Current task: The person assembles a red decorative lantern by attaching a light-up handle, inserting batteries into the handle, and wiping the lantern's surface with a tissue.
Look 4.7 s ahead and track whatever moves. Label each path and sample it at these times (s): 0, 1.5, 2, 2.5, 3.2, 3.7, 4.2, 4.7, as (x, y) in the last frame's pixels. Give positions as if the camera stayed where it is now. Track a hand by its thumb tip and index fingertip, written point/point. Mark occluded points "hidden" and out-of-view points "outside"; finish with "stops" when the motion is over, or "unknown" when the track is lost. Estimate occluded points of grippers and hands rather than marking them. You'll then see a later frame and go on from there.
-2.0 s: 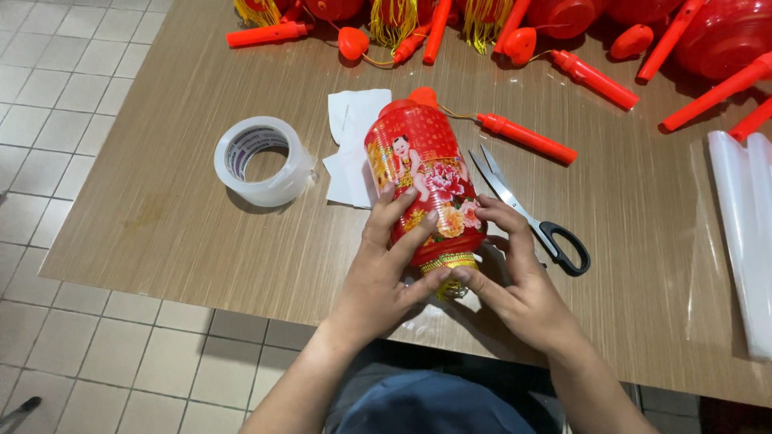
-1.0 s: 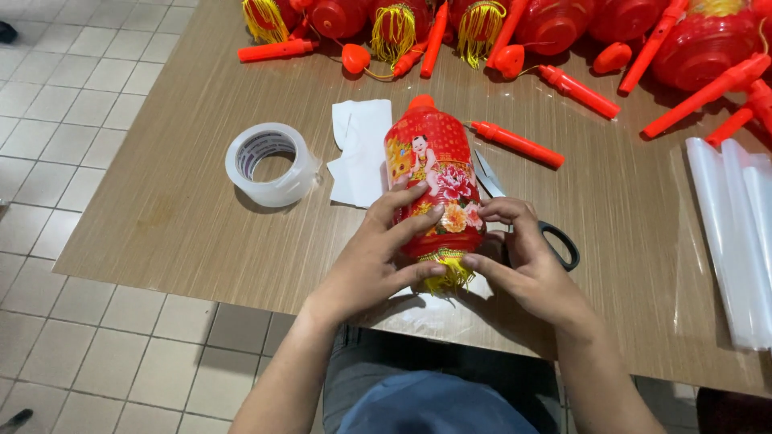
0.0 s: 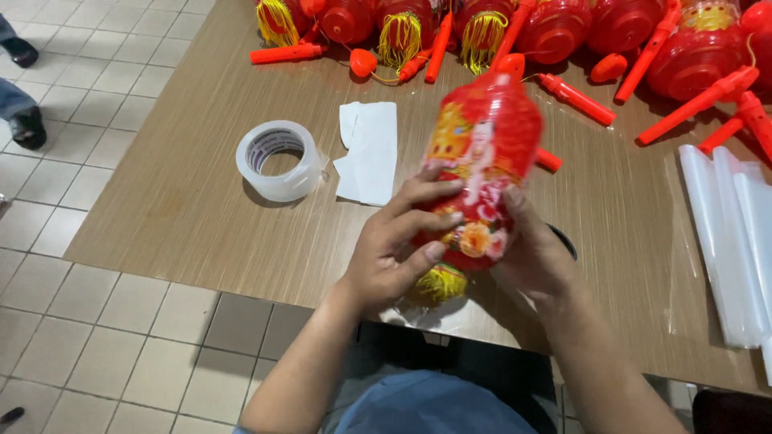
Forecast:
red decorated lantern with yellow tassel: (479, 175) (554, 87) (543, 49) (533, 48) (537, 47) (539, 44) (553, 39) (551, 42)
left hand: (442, 252)/(462, 225) (451, 185)/(472, 179) (466, 166)/(460, 161) (482, 181)/(471, 158) (477, 156)/(458, 140) (477, 155)/(456, 148) (488, 186)/(435, 138) (485, 189)/(472, 149)
right hand: (507, 181)/(468, 167) (523, 116)/(614, 48) (512, 74)/(599, 14) (510, 68)/(588, 3) (515, 61)/(618, 3) (516, 60)/(598, 6) (554, 44)/outside (559, 46)/outside

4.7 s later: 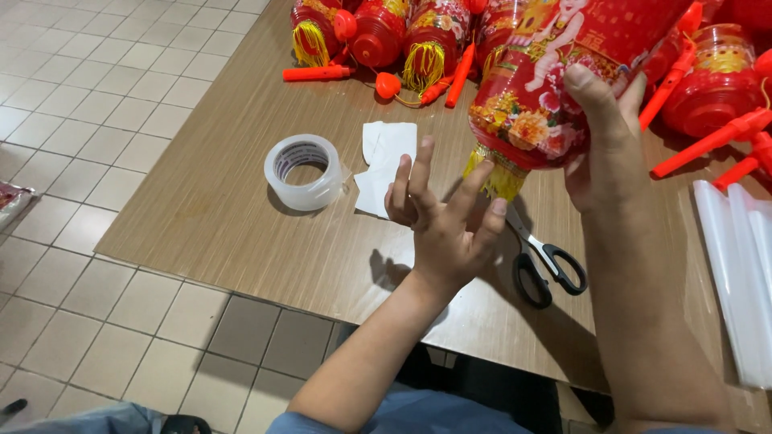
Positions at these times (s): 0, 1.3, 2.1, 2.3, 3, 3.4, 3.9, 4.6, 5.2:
red decorated lantern with yellow tassel: (567, 75) (579, 77) (573, 80) (577, 86) (580, 91) (569, 89) (574, 84) (557, 74) (542, 58)
left hand: (500, 204)/(490, 167) (493, 174)/(484, 155) (469, 197)/(470, 196) (442, 179)/(454, 202) (446, 181)/(471, 196) (441, 194)/(477, 195) (433, 199)/(454, 212) (538, 83)/(515, 44) (515, 45)/(511, 24)
right hand: (574, 78)/(613, 33) (589, 82)/(622, 17) (595, 95)/(598, 23) (599, 103)/(612, 25) (598, 126)/(593, 42) (588, 135)/(586, 46) (590, 123)/(589, 31) (569, 118)/(579, 48) (605, 164)/(551, 168)

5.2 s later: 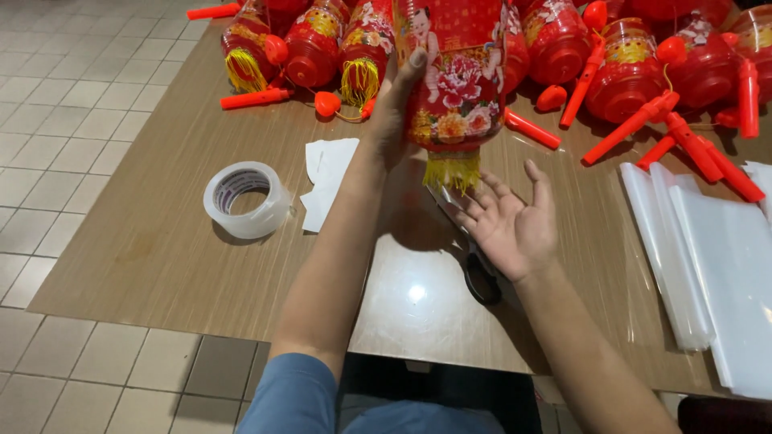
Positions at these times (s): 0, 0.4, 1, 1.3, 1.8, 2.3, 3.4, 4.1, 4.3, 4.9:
red decorated lantern with yellow tassel: (456, 70) (458, 79) (537, 124) (547, 124) (552, 137) (509, 199) (534, 176) stops
red plastic handle tube: hidden hidden (409, 122) (443, 207) (401, 185) (386, 187) (456, 207) (466, 217) (462, 218) (459, 217)
small red handle cap on cord: hidden hidden hidden (448, 168) (423, 135) (402, 129) (490, 159) (465, 158) (457, 158) (447, 163)
left hand: (424, 62)/(425, 40) (437, 95)/(426, 37) (495, 210)/(466, 121) (449, 211)/(424, 133) (424, 189)/(423, 185) (389, 174)/(402, 173) (429, 197)/(435, 197) (402, 184)/(416, 191) stops
right hand: (526, 163)/(483, 171) (484, 186)/(491, 184) (526, 186)/(544, 110) (542, 174)/(554, 104) (569, 142)/(587, 90) (517, 154)/(518, 159) (459, 196)/(458, 179) (471, 198)/(445, 197) (468, 201)/(440, 203) (460, 207)/(442, 188)

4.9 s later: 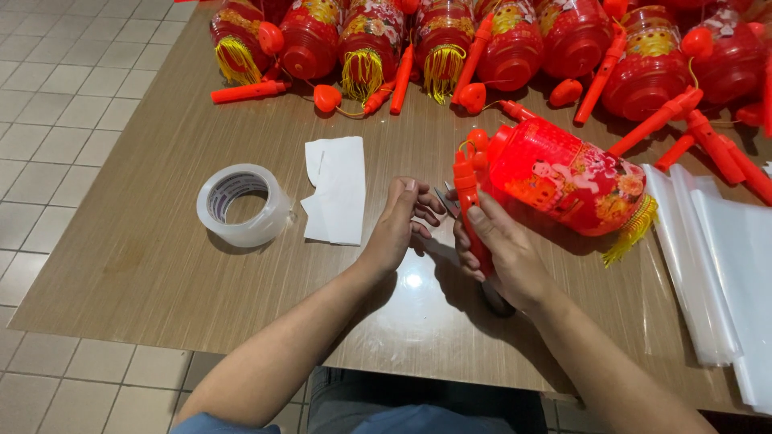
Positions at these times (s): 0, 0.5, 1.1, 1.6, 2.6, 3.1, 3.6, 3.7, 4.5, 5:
red decorated lantern with yellow tassel: (567, 178) (567, 178) (549, 192) (554, 152) (560, 138) (543, 154) (554, 143) (558, 143) (547, 161) (549, 178)
red plastic handle tube: (473, 221) (444, 236) (382, 213) (369, 172) (364, 167) (372, 164) (402, 206) (404, 205) (421, 208) (428, 211)
small red handle cap on cord: (461, 163) (435, 179) (376, 154) (358, 117) (355, 114) (394, 202) (408, 143) (407, 141) (430, 150) (430, 150)
left hand: (408, 184)/(426, 191) (403, 180)/(428, 192) (404, 173)/(393, 184) (366, 160)/(370, 130) (364, 161)/(362, 138) (388, 182)/(382, 177) (403, 182)/(416, 157) (404, 185)/(415, 154) (437, 199)/(429, 176) (439, 205)/(433, 172)
right hand: (474, 211)/(454, 190) (445, 239)/(432, 198) (520, 219)/(550, 150) (535, 201)/(594, 123) (530, 201)/(629, 126) (523, 189)/(608, 143) (545, 196)/(588, 131) (548, 195)/(587, 134) (522, 187)/(570, 134) (504, 204)/(518, 185)

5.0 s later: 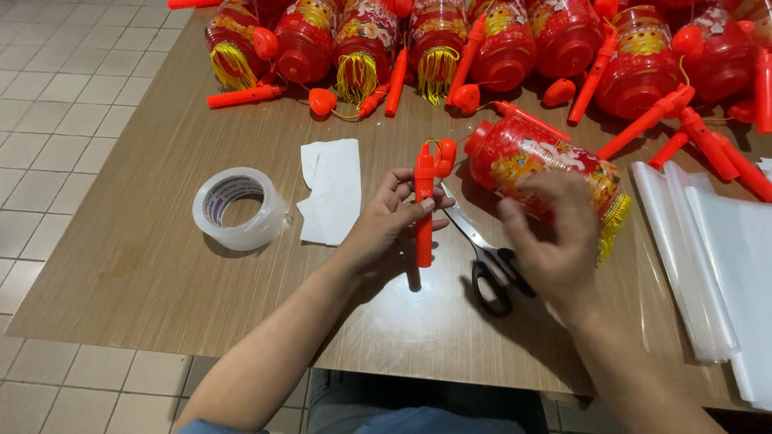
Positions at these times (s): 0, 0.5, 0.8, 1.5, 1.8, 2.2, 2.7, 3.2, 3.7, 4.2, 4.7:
red plastic handle tube: (423, 212) (449, 255) (450, 252) (449, 251) (447, 239) (447, 239) (448, 249) (446, 252) (444, 253) (444, 260) (478, 230)
small red handle cap on cord: (425, 152) (427, 197) (425, 199) (427, 198) (431, 197) (427, 199) (428, 199) (430, 201) (424, 199) (408, 188) (413, 208)
blue and white AA battery: hidden hidden hidden hidden hidden hidden hidden hidden hidden (430, 221) (484, 188)
left hand: (433, 206)/(427, 174) (430, 201)/(456, 197) (430, 193)/(446, 201) (449, 196)/(450, 201) (454, 201)/(453, 202) (449, 199)/(448, 202) (450, 199)/(451, 203) (455, 204)/(452, 206) (447, 200)/(445, 207) (430, 186)/(430, 194) (426, 220)/(418, 204)
right hand: (499, 205)/(511, 186) (455, 264)/(427, 265) (453, 237)/(428, 263) (445, 247)/(431, 258) (443, 257)/(439, 254) (437, 263)/(445, 255) (434, 263)/(442, 254) (429, 264)/(433, 253) (440, 252)/(426, 253) (444, 247)/(420, 247) (486, 222)/(462, 212)

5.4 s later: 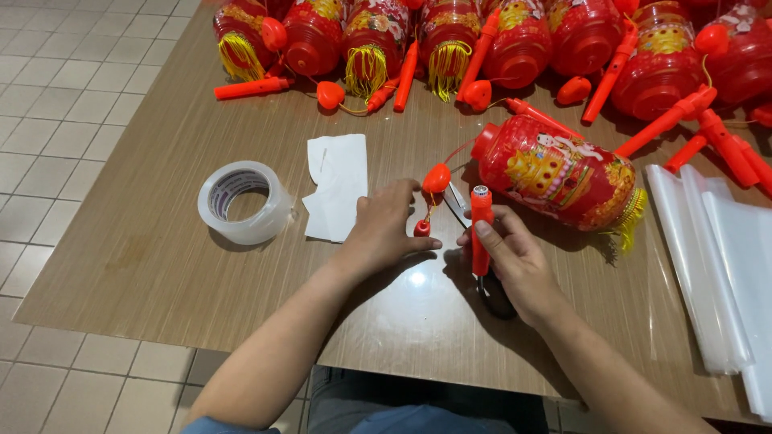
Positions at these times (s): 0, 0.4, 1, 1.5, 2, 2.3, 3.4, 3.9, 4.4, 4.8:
red plastic handle tube: (481, 231) (466, 240) (474, 163) (499, 158) (490, 158) (451, 173) (545, 189) (530, 198) (521, 200) (498, 207)
blue and white AA battery: (481, 190) (460, 197) (423, 209) (442, 202) (414, 191) (428, 184) (410, 141) (417, 159) (411, 161) (405, 164)
blue and white AA battery: hidden hidden hidden hidden hidden (411, 220) (418, 154) (413, 163) (409, 170) (405, 176)
left hand: (434, 247)/(419, 195) (448, 203)/(464, 192) (419, 176)/(450, 190) (435, 187)/(464, 189) (415, 178)/(428, 164) (397, 164)/(428, 176) (422, 152)/(420, 122) (421, 181)/(430, 165) (415, 176)/(422, 145) (376, 145)/(375, 130)
right hand: (484, 226)/(470, 214) (458, 249)/(457, 223) (482, 167)/(493, 117) (518, 140)/(517, 125) (515, 137)/(508, 121) (458, 164)/(465, 127) (566, 177)/(574, 153) (550, 180)/(558, 153) (540, 185)/(549, 161) (511, 203)/(531, 196)

